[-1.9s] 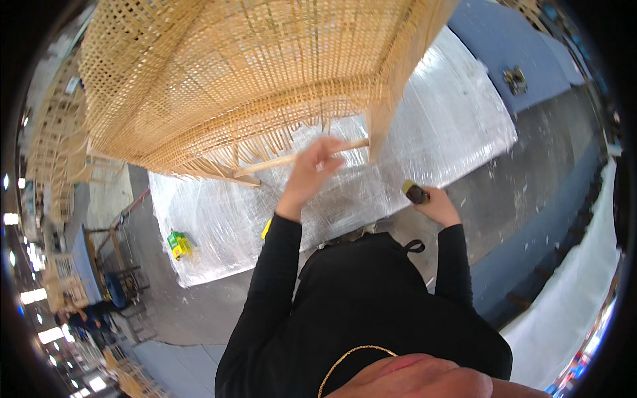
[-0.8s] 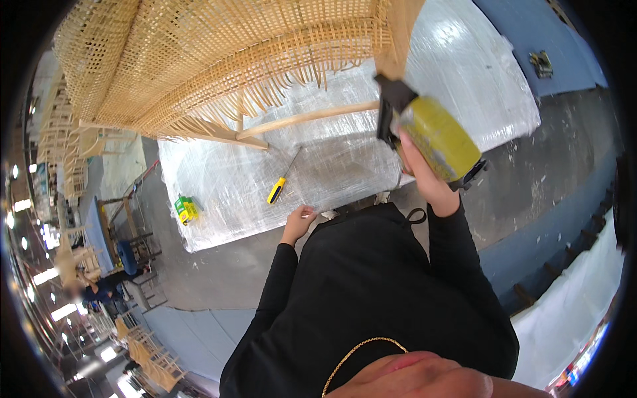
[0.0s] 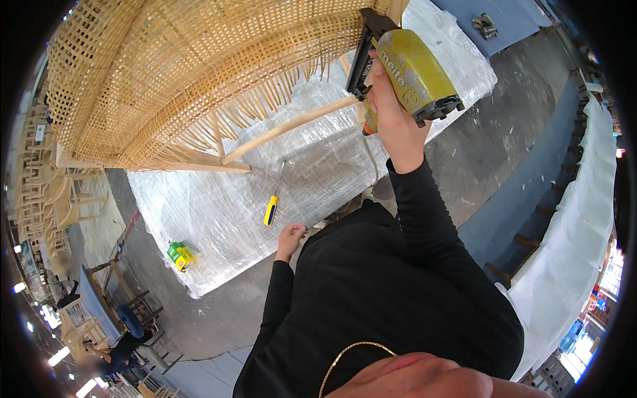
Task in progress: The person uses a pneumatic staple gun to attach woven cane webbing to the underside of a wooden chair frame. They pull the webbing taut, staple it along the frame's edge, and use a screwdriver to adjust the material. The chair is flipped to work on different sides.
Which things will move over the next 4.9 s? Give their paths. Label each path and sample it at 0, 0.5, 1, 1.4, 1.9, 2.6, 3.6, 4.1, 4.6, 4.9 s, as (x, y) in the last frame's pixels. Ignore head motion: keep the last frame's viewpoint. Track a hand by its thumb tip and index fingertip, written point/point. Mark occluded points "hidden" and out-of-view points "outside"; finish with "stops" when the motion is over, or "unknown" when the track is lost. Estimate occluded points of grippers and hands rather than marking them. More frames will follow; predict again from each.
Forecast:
yellow-green pneumatic staple gun: (408, 73) (409, 62) (408, 142) (398, 78) (414, 88) (414, 88) (410, 87) (409, 86) (418, 84) (475, 99)
yellow and black screwdriver: (273, 203) (273, 203) (273, 203) (273, 203) (273, 202) (351, 178) (381, 115) stops
left hand: (304, 228)/(304, 227) (302, 226)/(302, 226) (305, 232)/(303, 233) (315, 251)/(314, 253) (279, 217)/(265, 211) (337, 203)/(333, 187) (153, 194)/(124, 175) (104, 156)/(98, 152) (103, 163)/(95, 151) (121, 148)/(94, 147)
right hand: (373, 69)/(375, 57) (378, 72)/(380, 64) (410, 155)/(413, 142) (399, 82)/(403, 63) (363, 75)/(381, 32) (340, 175)/(333, 176) (403, 103)/(405, 85) (403, 100)/(407, 78) (412, 77)/(414, 84) (472, 98)/(467, 93)

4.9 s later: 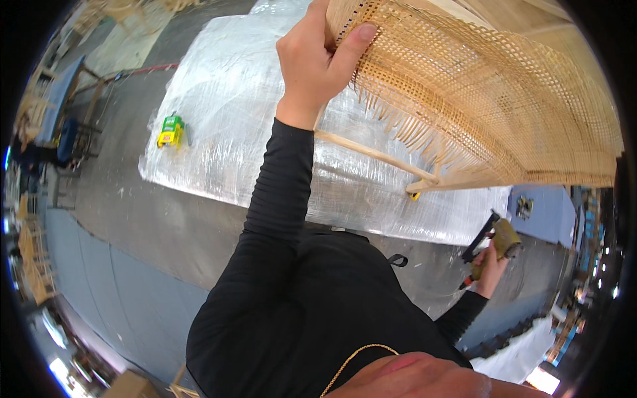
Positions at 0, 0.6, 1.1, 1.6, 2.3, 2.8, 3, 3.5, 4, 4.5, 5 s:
yellow-green pneumatic staple gun: (498, 242) (372, 121) (368, 101) (367, 97) (387, 94) (386, 85) (386, 83) (382, 89) (373, 96) (374, 93) (361, 115)
left hand: (373, 23)/outside (366, 22)/outside (361, 18)/outside (361, 22)/outside (363, 25)/outside (363, 32)/outside (361, 33)/outside (368, 36)/outside (360, 35)/(349, 0) (359, 42)/(349, 1) (361, 46)/outside
right hand: (491, 241)/(490, 235) (426, 160)/(431, 98) (418, 149)/(423, 87) (413, 156)/(417, 84) (438, 139)/(442, 78) (440, 133)/(440, 71) (440, 132)/(439, 72) (434, 143)/(432, 78) (427, 143)/(428, 80) (424, 143)/(422, 80) (414, 157)/(415, 103)

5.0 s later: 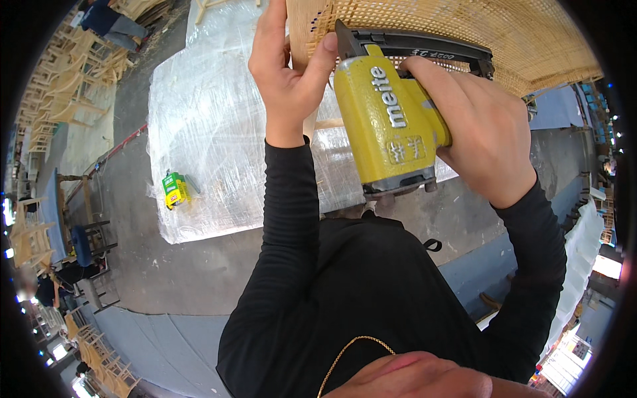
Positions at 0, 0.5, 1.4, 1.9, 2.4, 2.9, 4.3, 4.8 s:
yellow-green pneumatic staple gun: (388, 109) (387, 104) (373, 107) (365, 109) (421, 201) (459, 155) (438, 170) (370, 125)
left hand: (329, 26)/outside (328, 24)/outside (308, 49)/outside (312, 48)/(281, 1) (328, 51)/(275, 1) (312, 51)/(272, 30) (282, 56)/(284, 17) (280, 53)/(291, 8)
right hand: (433, 116)/(415, 64) (430, 94)/(409, 57) (422, 111)/(400, 61) (417, 109)/(395, 65) (431, 208)/(425, 178) (453, 165)/(458, 155) (428, 180)/(418, 165) (325, 140)/(334, 122)

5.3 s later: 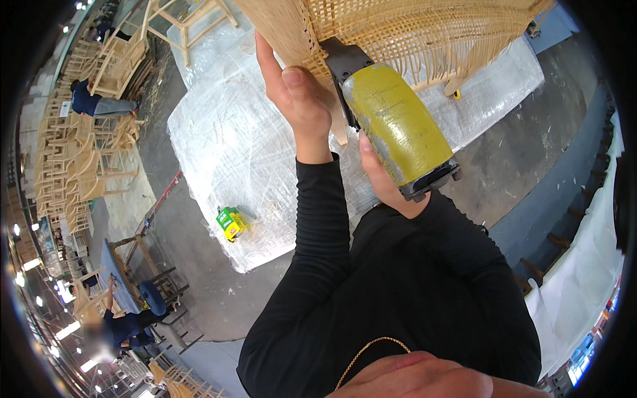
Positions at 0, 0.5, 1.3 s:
yellow-green pneumatic staple gun: (391, 119) (387, 113) (472, 169)
left hand: (289, 77)/(265, 24) (285, 76)/(269, 24) (267, 93)/(258, 60)
right hand: (352, 145)/(361, 116) (357, 151)/(360, 118) (474, 183)/(479, 175)

